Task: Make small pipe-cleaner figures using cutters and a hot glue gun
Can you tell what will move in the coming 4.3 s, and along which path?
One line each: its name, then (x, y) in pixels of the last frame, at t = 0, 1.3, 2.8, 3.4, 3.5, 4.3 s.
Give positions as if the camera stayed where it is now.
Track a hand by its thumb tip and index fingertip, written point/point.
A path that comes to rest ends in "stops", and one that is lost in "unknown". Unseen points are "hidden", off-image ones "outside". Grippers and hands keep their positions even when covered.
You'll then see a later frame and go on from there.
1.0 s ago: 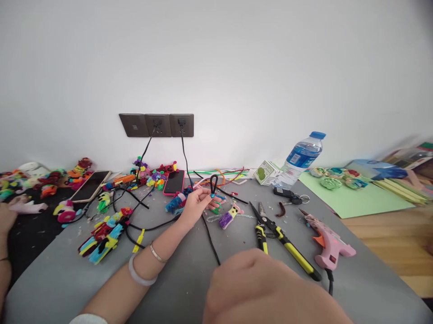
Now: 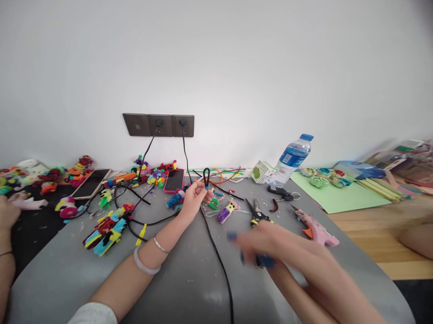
black pipe cleaner: (206, 177) (227, 194) (215, 187) (208, 199) stops
yellow and black cutters: (260, 219) (262, 225) (269, 215) (257, 207) stops
left hand: (210, 187)/(206, 189) (219, 204)/(218, 205) (205, 193)/(207, 193) (198, 196)/(204, 196) (199, 196)/(205, 195) (205, 201)/(210, 201)
right hand: (258, 270)/(231, 241) (271, 247)/(245, 228) (259, 217)/(265, 211) (249, 207)/(259, 198) stops

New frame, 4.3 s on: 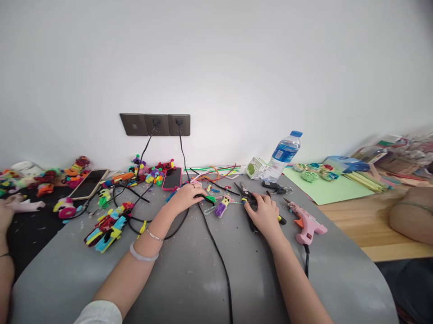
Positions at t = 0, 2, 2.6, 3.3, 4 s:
black pipe cleaner: (203, 196) (205, 190) (203, 186) (206, 182) (205, 181)
yellow and black cutters: (253, 202) (252, 193) stops
left hand: (203, 198)/(207, 197) (202, 192)/(208, 190) (202, 187)/(206, 187) (205, 184)/(206, 187) (207, 183)/(203, 186)
right hand: (247, 202)/(252, 194) (297, 196)/(265, 207) (207, 185)/(207, 186) (209, 180)/(208, 180) (209, 178)/(209, 179)

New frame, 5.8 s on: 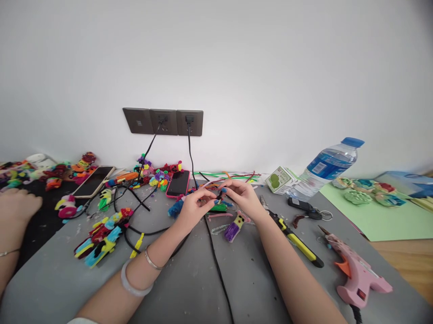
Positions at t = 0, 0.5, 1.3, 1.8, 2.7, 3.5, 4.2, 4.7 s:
black pipe cleaner: (219, 196) (222, 205) (217, 191) (214, 191) (219, 199) (219, 199) (217, 197) (217, 195)
left hand: (215, 200)/(217, 198) (226, 210)/(224, 211) (216, 195)/(214, 195) (212, 192)/(209, 193) (217, 204)/(218, 201) (216, 203)/(220, 201) (213, 202)/(214, 202) (211, 199)/(212, 198)
right hand: (223, 188)/(219, 190) (219, 197)/(216, 198) (223, 189)/(222, 189) (220, 192)/(220, 193) stops

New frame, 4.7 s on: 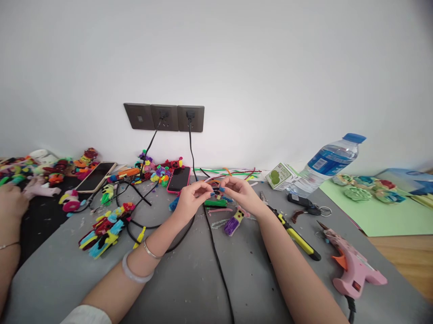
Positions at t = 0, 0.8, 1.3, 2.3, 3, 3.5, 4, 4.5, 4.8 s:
black pipe cleaner: (217, 190) (216, 191) (216, 191) (217, 191) (217, 195) (219, 194) (223, 200) (224, 205) (223, 204)
left hand: (212, 193)/(212, 192) (211, 192)/(213, 190) (211, 191)/(213, 191) (217, 193)/(216, 194) (220, 197)/(217, 199) (221, 197)/(216, 200) (226, 204)/(221, 206) (226, 209)/(222, 210) (227, 204)/(223, 208)
right hand: (220, 188)/(221, 190) (219, 189)/(219, 192) (219, 189)/(220, 191) (218, 190)/(218, 190) (218, 190)/(218, 193) (220, 186)/(218, 192) (223, 193)/(224, 200) (223, 203)/(222, 203) (222, 201)/(223, 201)

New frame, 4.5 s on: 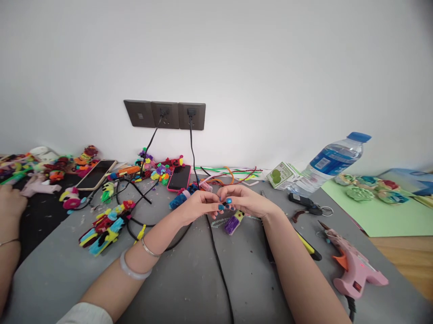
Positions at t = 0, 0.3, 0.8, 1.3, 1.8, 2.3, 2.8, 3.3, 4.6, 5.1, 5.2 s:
black pipe cleaner: (225, 204) (224, 203) (221, 194) (221, 197) (222, 197) (222, 198) (222, 200) (222, 199) (219, 193) stops
left hand: (227, 208)/(222, 209) (227, 203)/(223, 207) (222, 196)/(220, 199) (223, 199)/(219, 202) (223, 199)/(219, 202) (224, 200)/(221, 202) (224, 200)/(221, 203) (223, 199)/(221, 202) (215, 195)/(217, 195) stops
right hand: (224, 202)/(223, 202) (222, 200)/(224, 200) (226, 190)/(220, 192) (220, 191)/(219, 197) (221, 191)/(219, 196) (222, 195)/(220, 197) (222, 198)/(222, 198) (223, 197)/(221, 195) (219, 192)/(220, 194) (217, 192)/(221, 196) (217, 194)/(222, 198)

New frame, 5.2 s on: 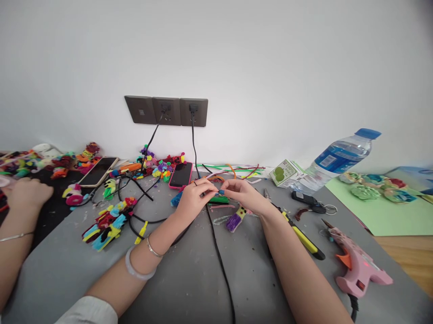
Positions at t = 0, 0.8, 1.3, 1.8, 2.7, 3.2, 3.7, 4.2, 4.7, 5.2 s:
black pipe cleaner: (219, 191) (213, 185) (212, 183) (216, 186) (216, 185) (217, 187) (221, 196) (220, 190) stops
black pipe cleaner: hidden (217, 202) (228, 186) (225, 188) (228, 185) (229, 187) (232, 192) (234, 187) (230, 191) (229, 189)
left hand: (216, 192)/(219, 194) (210, 187)/(214, 185) (210, 185)/(212, 183) (215, 190)/(216, 186) (214, 185)/(213, 183) (217, 186)/(215, 185) (222, 195)/(221, 196) (219, 190)/(218, 187) (220, 189)/(216, 193) (220, 190)/(215, 195)
right hand: (219, 191)/(223, 195) (218, 203)/(218, 205) (225, 179)/(228, 183) (220, 186)/(223, 188) (221, 187)/(223, 187) (223, 189)/(223, 189) (225, 200)/(226, 201) (225, 189)/(227, 191) (221, 192)/(224, 193) (222, 193)/(222, 192)

